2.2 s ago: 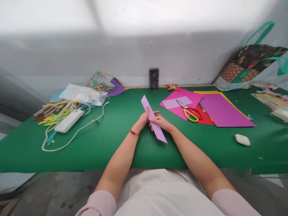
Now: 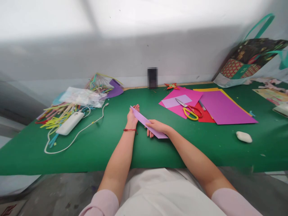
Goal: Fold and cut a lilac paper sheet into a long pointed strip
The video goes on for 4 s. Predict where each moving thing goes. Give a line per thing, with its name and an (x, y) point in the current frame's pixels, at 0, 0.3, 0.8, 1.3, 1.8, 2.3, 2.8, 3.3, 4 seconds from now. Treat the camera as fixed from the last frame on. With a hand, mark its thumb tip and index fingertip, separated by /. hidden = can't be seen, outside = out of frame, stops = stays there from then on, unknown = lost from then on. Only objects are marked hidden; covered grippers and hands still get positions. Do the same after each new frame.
folded lilac paper strip: (148, 124) (148, 122) (148, 120) (149, 117) (152, 113) (151, 111) (151, 111) (152, 110) (150, 107)
left hand: (130, 108)/(134, 103) (130, 106)/(135, 102) (133, 105)/(138, 101) (142, 106)/(149, 105) (151, 108)/(157, 110) (151, 107)/(158, 111) (149, 106)/(159, 110) (152, 106)/(161, 111) (152, 106)/(158, 109)
right hand: (144, 124)/(145, 127) (145, 123)/(145, 125) (145, 121)/(145, 123) (147, 117)/(147, 120) (149, 115)/(149, 117) stops

